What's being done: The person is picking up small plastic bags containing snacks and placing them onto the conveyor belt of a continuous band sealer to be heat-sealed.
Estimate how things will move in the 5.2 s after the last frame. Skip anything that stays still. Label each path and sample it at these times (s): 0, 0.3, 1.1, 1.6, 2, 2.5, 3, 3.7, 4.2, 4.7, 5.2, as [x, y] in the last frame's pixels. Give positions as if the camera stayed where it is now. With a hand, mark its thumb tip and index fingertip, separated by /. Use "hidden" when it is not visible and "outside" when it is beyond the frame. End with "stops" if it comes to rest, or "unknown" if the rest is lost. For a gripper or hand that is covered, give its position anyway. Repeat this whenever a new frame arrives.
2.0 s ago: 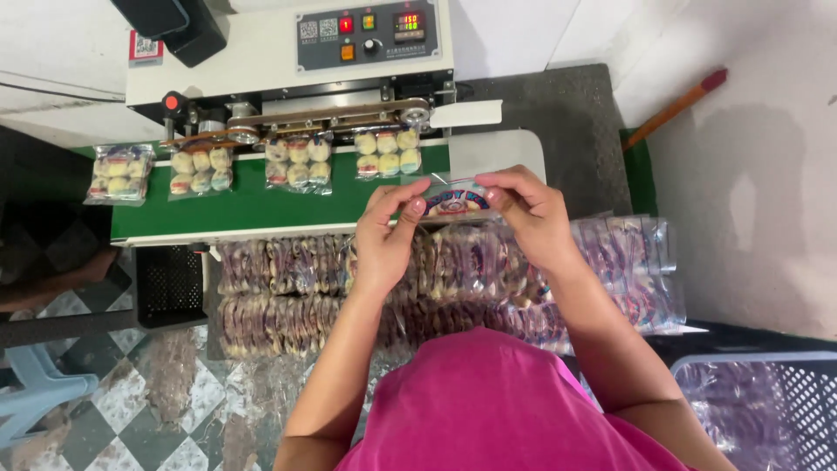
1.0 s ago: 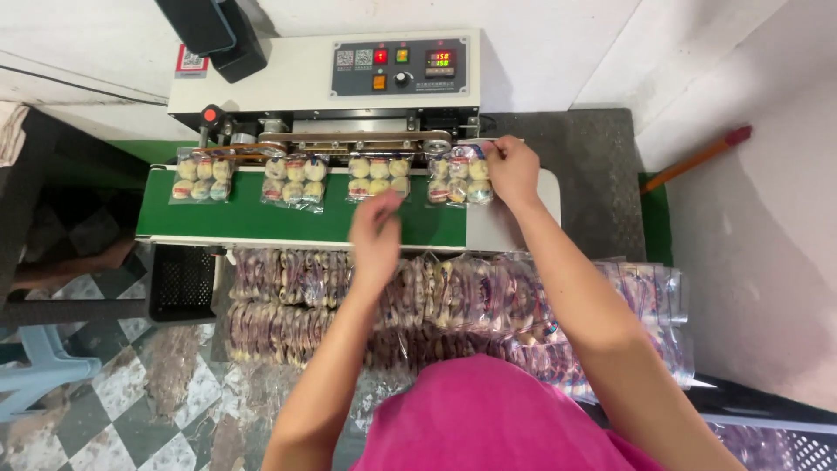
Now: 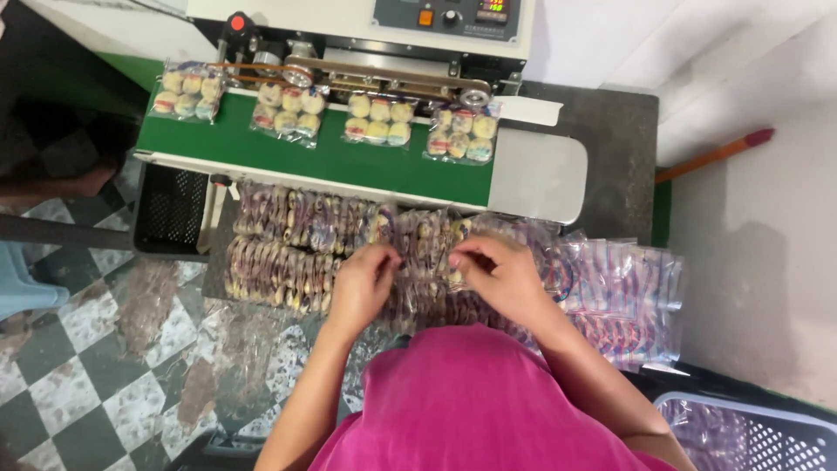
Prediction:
clear bag of round snacks: [408, 277] [476, 252] [507, 205] [546, 143] [539, 134] [487, 128] [381, 80] stops
clear bag of round snacks: hidden hidden hidden hidden hidden [392, 263] [406, 279] [537, 244] [560, 168] [559, 131] [500, 115]
left hand: [396, 261]/[398, 261] [478, 242]/[479, 231] [452, 181]/[450, 173] [495, 142]/[494, 138] [491, 126]/[473, 121] [378, 282]/[382, 256] [393, 268]/[393, 264] [479, 211]/[461, 219] [478, 191]/[481, 169] [501, 122]/[478, 122] [379, 199]/[385, 189]
right hand: [450, 258]/[450, 249] [464, 265]/[471, 243] [532, 184]/[551, 191] [558, 152]/[561, 154] [566, 112]/[565, 114] [526, 110]/[531, 118] [432, 285]/[433, 256] [536, 214]/[538, 215] [536, 194]/[544, 167] [568, 122]/[564, 125] [523, 100]/[525, 107]

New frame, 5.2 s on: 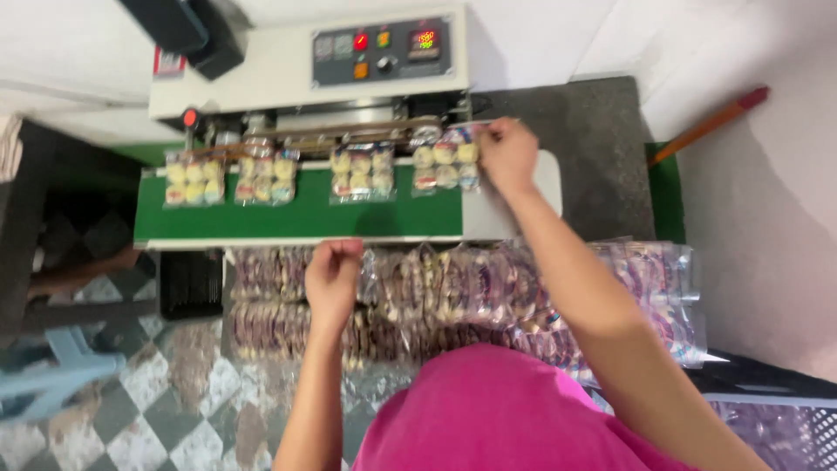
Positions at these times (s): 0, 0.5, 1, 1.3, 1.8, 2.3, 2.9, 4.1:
clear bag of round snacks: [446, 161] [365, 195] stops
clear bag of round snacks: hidden [353, 353] [407, 357] [426, 336] [423, 293] [426, 220] [473, 158] [347, 204]
left hand: [352, 257]/[354, 248] [400, 317]/[391, 310] [466, 315]/[461, 304] [442, 271]/[442, 268] [430, 241]/[422, 235] [426, 225]/[424, 205] [438, 150]/[425, 150] [393, 241]/[395, 242]
right hand: [481, 127]/[486, 132] [468, 247]/[466, 248] [442, 301]/[449, 270] [453, 276]/[467, 259] [490, 235]/[488, 232] [494, 218]/[497, 196] [520, 127]/[518, 132] [454, 308]/[457, 275]

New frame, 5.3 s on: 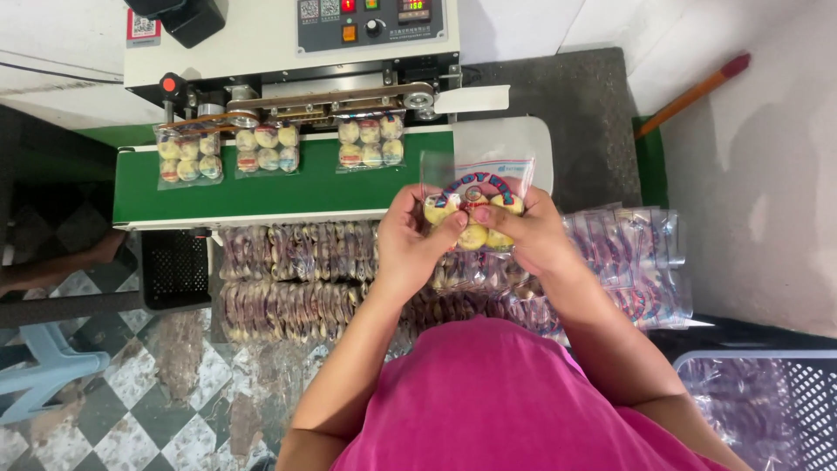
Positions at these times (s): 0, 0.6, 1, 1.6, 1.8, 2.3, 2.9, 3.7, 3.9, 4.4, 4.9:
clear bag of round snacks: [473, 205] [461, 202] [451, 174] [475, 146] [464, 127] [423, 133] [384, 150] stops
clear bag of round snacks: hidden hidden hidden hidden hidden [381, 253] [422, 251] [475, 233] [483, 213] [475, 119] [442, 121]
left hand: [464, 219]/[445, 199] [432, 179]/[416, 190] [417, 182]/[421, 157] [447, 123]/[430, 126] [426, 122]/[410, 124] [398, 229]/[401, 219] [409, 195]/[391, 196] [430, 211]/[427, 205] [443, 180]/[427, 179] [429, 131]/[413, 122] [413, 228]/[418, 214]
right hand: [471, 210]/[479, 192] [489, 174]/[496, 175] [484, 171]/[484, 155] [512, 107]/[508, 113] [499, 96]/[496, 103] [479, 98]/[484, 113] [485, 226]/[481, 216] [498, 207]/[504, 204] [521, 168]/[518, 173] [505, 91]/[506, 95] [484, 97]/[482, 102]

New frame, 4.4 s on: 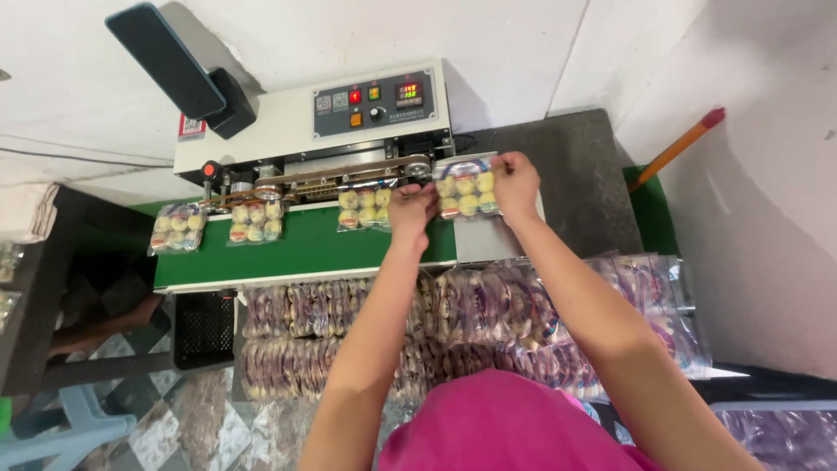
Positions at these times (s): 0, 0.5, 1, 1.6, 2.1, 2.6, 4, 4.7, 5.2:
clear bag of round snacks: [467, 187] [434, 192] [274, 213] stops
clear bag of round snacks: hidden [416, 307] [409, 305] [403, 314] [416, 307] [452, 280] [449, 190] [345, 200] [345, 200]
clear bag of round snacks: hidden hidden hidden hidden hidden hidden [424, 300] [418, 308] [455, 275]
left hand: [431, 196]/[417, 189] [418, 285]/[422, 272] [419, 290]/[416, 270] [417, 295]/[418, 282] [406, 281]/[404, 278] [415, 257]/[407, 265] [410, 215]/[408, 224] [424, 277]/[422, 272] [434, 257]/[436, 254]
right hand: [496, 159]/[498, 162] [476, 167]/[476, 170] [510, 263]/[508, 261] [494, 307]/[491, 303] [450, 363]/[457, 283] [482, 236]/[491, 238] [474, 157]/[476, 164] [480, 290]/[471, 266] [503, 228]/[496, 234]

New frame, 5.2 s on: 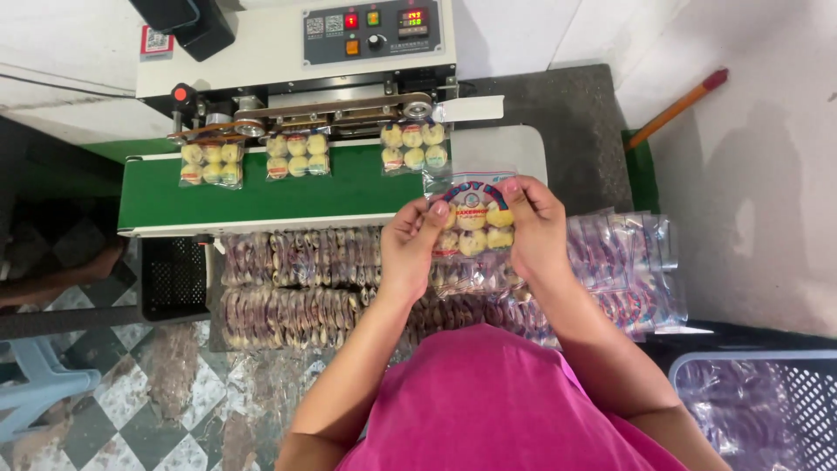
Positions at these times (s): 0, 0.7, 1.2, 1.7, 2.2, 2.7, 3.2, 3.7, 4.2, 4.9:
clear bag of round snacks: [471, 218] [455, 185] [470, 129] [454, 113] [358, 113] stops
clear bag of round snacks: hidden hidden [426, 245] [426, 245] [426, 247] [472, 228] [461, 230] [449, 170] [470, 132] [366, 95]
left hand: [442, 203]/[442, 201] [414, 189]/[415, 178] [437, 154]/[433, 154] [418, 156]/[425, 152] [444, 213]/[443, 210] [436, 180]/[436, 175] [425, 202]/[412, 212] [425, 195]/[429, 185] [443, 130]/[425, 129] [452, 220]/[448, 215]
right hand: [513, 177]/[505, 183] [484, 181]/[478, 173] [502, 146]/[505, 150] [482, 104]/[484, 110] [492, 127]/[491, 130] [500, 219]/[500, 212] [494, 205]/[506, 204] [487, 184]/[487, 174] [505, 112]/[503, 117] [478, 117]/[481, 119]

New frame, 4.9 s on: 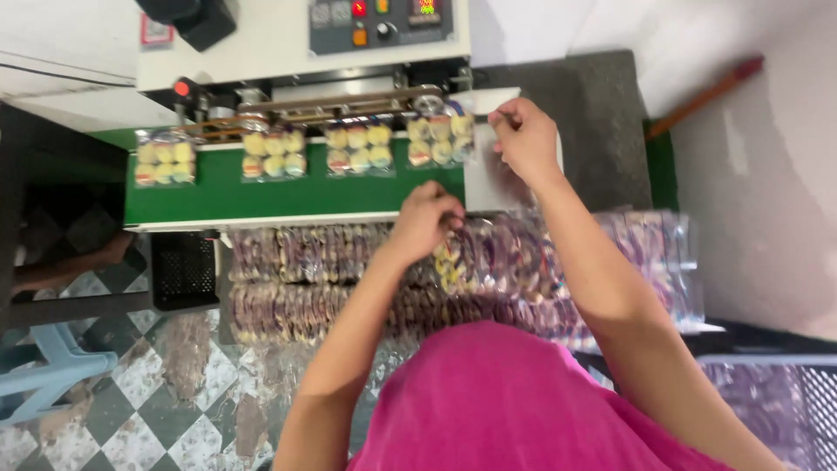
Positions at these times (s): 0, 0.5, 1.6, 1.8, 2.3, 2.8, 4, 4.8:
clear bag of round snacks: [449, 259] [500, 238] [468, 186] [475, 163] [474, 126] [380, 136] stops
clear bag of round snacks: hidden [460, 261] [460, 261] [460, 261] [460, 261] [460, 261] [465, 199] [486, 130]
left hand: [465, 222]/[461, 217] [497, 207]/[480, 182] [436, 189]/[439, 174] [443, 168]/[444, 168] [437, 138]/[438, 130] [476, 227]/[474, 224] [432, 200]/[426, 173] [447, 118]/[437, 118]
right hand: [495, 116]/[497, 117] [504, 261]/[509, 218] [500, 191]/[501, 171] [510, 160]/[511, 162] [502, 97]/[500, 98] [497, 124]/[502, 125] [493, 192]/[493, 173] [527, 94]/[525, 101]

